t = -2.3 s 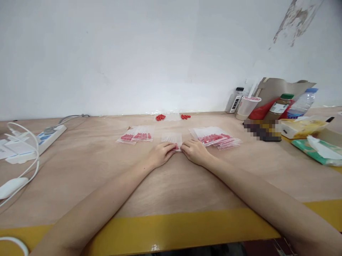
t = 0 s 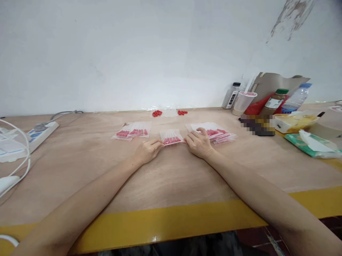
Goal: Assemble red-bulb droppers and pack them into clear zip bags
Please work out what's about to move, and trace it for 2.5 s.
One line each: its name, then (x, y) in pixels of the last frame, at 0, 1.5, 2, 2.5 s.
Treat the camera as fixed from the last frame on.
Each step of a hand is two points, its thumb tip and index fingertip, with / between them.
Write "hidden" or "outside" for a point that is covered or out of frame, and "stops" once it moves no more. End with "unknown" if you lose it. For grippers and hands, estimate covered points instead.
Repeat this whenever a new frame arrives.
clear zip bag of red-bulb droppers: (172, 137) (197, 131) (200, 131) (200, 131)
clear zip bag of red-bulb droppers: (140, 129) (166, 135) (169, 135) (169, 135)
left hand: (163, 146)/(164, 147) (168, 147)/(171, 139) (164, 145)/(166, 145) (162, 143)/(164, 143)
right hand: (186, 138)/(188, 141) (189, 138)/(187, 136) (182, 142)/(182, 145) (182, 140)/(182, 143)

